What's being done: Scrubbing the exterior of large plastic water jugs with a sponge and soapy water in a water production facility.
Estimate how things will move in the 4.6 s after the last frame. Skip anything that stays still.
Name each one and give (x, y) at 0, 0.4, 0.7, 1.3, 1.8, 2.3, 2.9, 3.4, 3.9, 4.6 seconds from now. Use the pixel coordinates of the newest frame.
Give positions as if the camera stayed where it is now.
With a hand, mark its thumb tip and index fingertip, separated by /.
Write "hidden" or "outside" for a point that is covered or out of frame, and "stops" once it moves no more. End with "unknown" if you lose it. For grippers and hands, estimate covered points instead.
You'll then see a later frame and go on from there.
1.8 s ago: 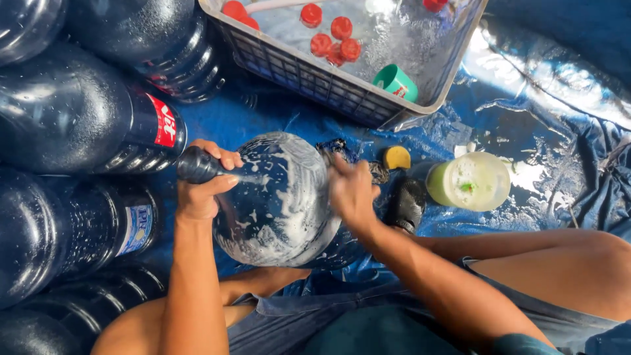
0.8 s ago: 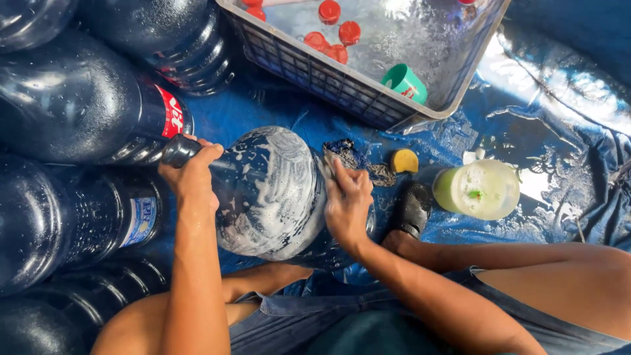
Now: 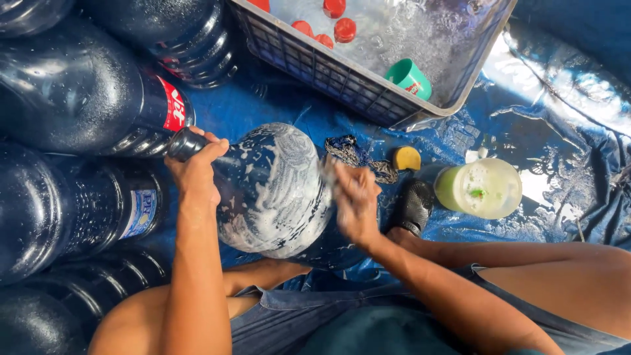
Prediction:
soapy plastic water jug: (279, 192) (281, 191) (279, 191) (278, 191) (282, 192) (284, 185) (285, 187) (284, 187) (278, 198) (285, 205)
small scrubbing sponge: (328, 168) (325, 155) (328, 155) (328, 172) (334, 191) (326, 196) (300, 192) (325, 181) (314, 165) (286, 158)
left hand: (228, 144)/(203, 136) (230, 139)/(204, 130) (232, 148)/(208, 136) (234, 156)/(208, 140) (229, 149)/(207, 137) (226, 138)/(197, 132) (222, 134)/(187, 134) (225, 137)/(199, 131) (236, 153)/(211, 140) (247, 153)/(226, 137)
right hand: (332, 186)/(330, 163) (330, 180)/(330, 153) (334, 181)/(333, 154) (333, 190)/(334, 163) (322, 210)/(334, 179) (323, 214)/(335, 182) (322, 208)/(306, 187) (333, 218)/(319, 182) (334, 192)/(315, 165) (318, 178)/(284, 153)

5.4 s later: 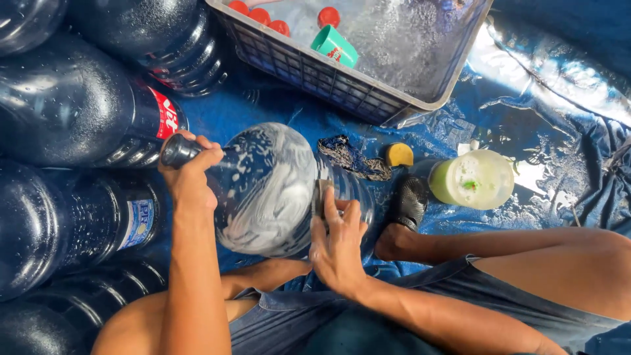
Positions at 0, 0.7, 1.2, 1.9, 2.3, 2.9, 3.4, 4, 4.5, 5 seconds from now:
soapy plastic water jug: (276, 191) (281, 193) (278, 195) (279, 193) (282, 192) (294, 186) (298, 169) (294, 178) (291, 179) (291, 183)
small scrubbing sponge: (322, 195) (337, 166) (320, 188) (329, 177) (330, 156) (472, 179) (446, 152) (330, 130) (333, 143) (350, 152)
left hand: (217, 154)/(193, 139) (230, 158)/(204, 143) (215, 160)/(189, 147) (215, 158)/(190, 147) (213, 155)/(186, 145) (205, 150)/(181, 147) (207, 133)/(178, 143) (213, 146)/(192, 150) (204, 145)/(182, 148) (202, 150)/(178, 151)
right hand: (315, 223)/(328, 182) (342, 196)/(339, 164) (328, 198)/(321, 173) (334, 200)/(327, 177) (336, 179)/(332, 152) (473, 175)/(488, 174) (443, 165)/(446, 152) (336, 141)/(333, 127) (342, 162)/(338, 140) (352, 173)/(347, 152)

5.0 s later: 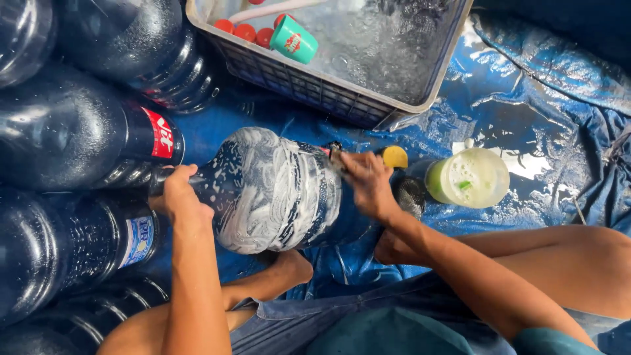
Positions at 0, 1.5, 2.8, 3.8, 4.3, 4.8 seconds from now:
small scrubbing sponge: (336, 158) (328, 183) (323, 172) (325, 182) (316, 148) (313, 187)
left hand: (190, 166)/(168, 168) (196, 158)/(166, 192) (203, 171)/(183, 167) (194, 164)/(183, 165) (209, 160)/(182, 173) (199, 159)/(171, 182)
right hand: (340, 179)/(333, 158) (334, 199)/(330, 176) (333, 190)/(325, 168) (334, 193)/(328, 171) (322, 154)/(316, 144) (334, 194)/(316, 178)

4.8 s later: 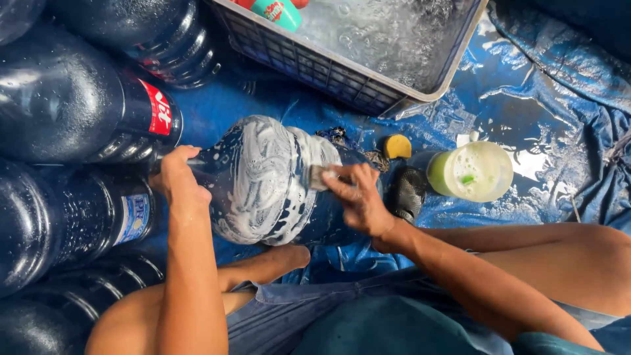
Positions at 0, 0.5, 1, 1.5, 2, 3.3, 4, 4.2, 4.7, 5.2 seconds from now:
small scrubbing sponge: (318, 177) (305, 155) (331, 166) (331, 181) (324, 178) (340, 157) (325, 149) (332, 154) (309, 174) (344, 146)
left hand: (203, 144)/(172, 166) (203, 145)/(169, 168) (198, 147)/(161, 176) (198, 148)/(167, 172) (199, 149)/(172, 169) (185, 155)/(167, 154) (191, 152)/(163, 161) (188, 154)/(166, 157) (184, 152)/(162, 156) (189, 152)/(162, 159)
right hand: (338, 186)/(322, 169) (329, 174)/(310, 152) (342, 185)/(329, 166) (319, 201)/(328, 170) (336, 190)/(328, 162) (350, 176)/(336, 157) (340, 164)/(326, 143) (344, 172)/(330, 152) (332, 183)/(316, 168) (348, 175)/(341, 154)

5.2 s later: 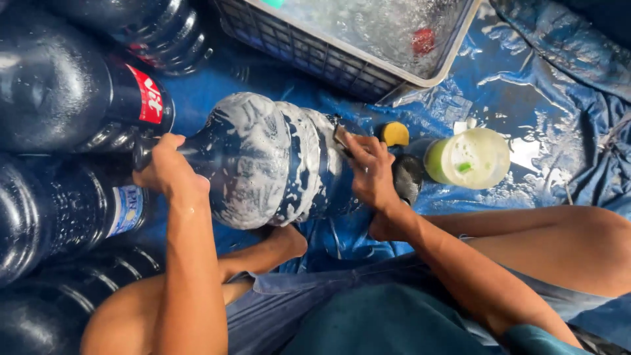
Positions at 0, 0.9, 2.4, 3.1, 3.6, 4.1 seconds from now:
soapy plastic water jug: (272, 163) (272, 165) (269, 165) (268, 163) (278, 150) (269, 162)
small scrubbing sponge: (341, 136) (330, 160) (326, 135) (304, 143) (349, 129) (330, 158)
left hand: (180, 142)/(151, 150) (187, 143)/(159, 147) (179, 141)/(146, 150) (179, 137)/(153, 142) (206, 134)/(179, 121) (184, 145)/(164, 143)
right hand: (345, 166)/(338, 144) (335, 186)/(327, 162) (336, 162)/(326, 140) (321, 164)/(308, 138) (344, 151)/(350, 126) (331, 178)/(333, 150)

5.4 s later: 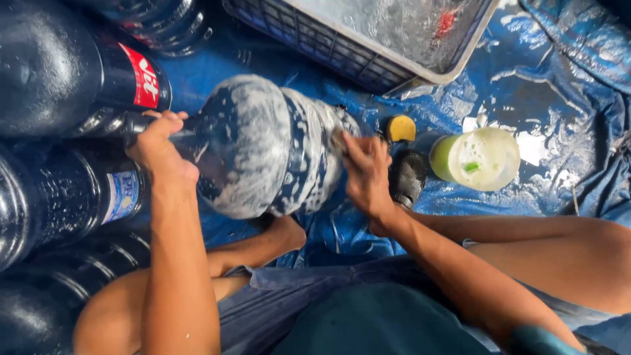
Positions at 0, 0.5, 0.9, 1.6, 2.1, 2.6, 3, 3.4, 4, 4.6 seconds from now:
soapy plastic water jug: (268, 149) (274, 144) (274, 144) (271, 150) (271, 138) (267, 135) (266, 127) (270, 128) (269, 127) (273, 139)
small scrubbing sponge: (338, 141) (338, 162) (317, 88) (341, 153) (310, 169) (338, 152) (327, 107) (304, 147) (322, 108) (345, 107)
left hand: (177, 127)/(156, 123) (181, 116)/(171, 115) (183, 121)/(165, 125) (176, 117)/(159, 130) (170, 121)/(159, 124) (171, 122)/(156, 130) (170, 115)/(151, 126) (173, 118)/(151, 124) (178, 120)/(153, 128) (184, 127)/(159, 131)
right hand: (340, 166)/(335, 142) (327, 186)/(335, 158) (327, 110)/(319, 86) (348, 165)/(335, 145) (329, 182)/(316, 161) (336, 171)/(335, 150) (319, 134)/(325, 106) (318, 166)/(311, 146) (331, 144)/(330, 112) (342, 140)/(339, 109)

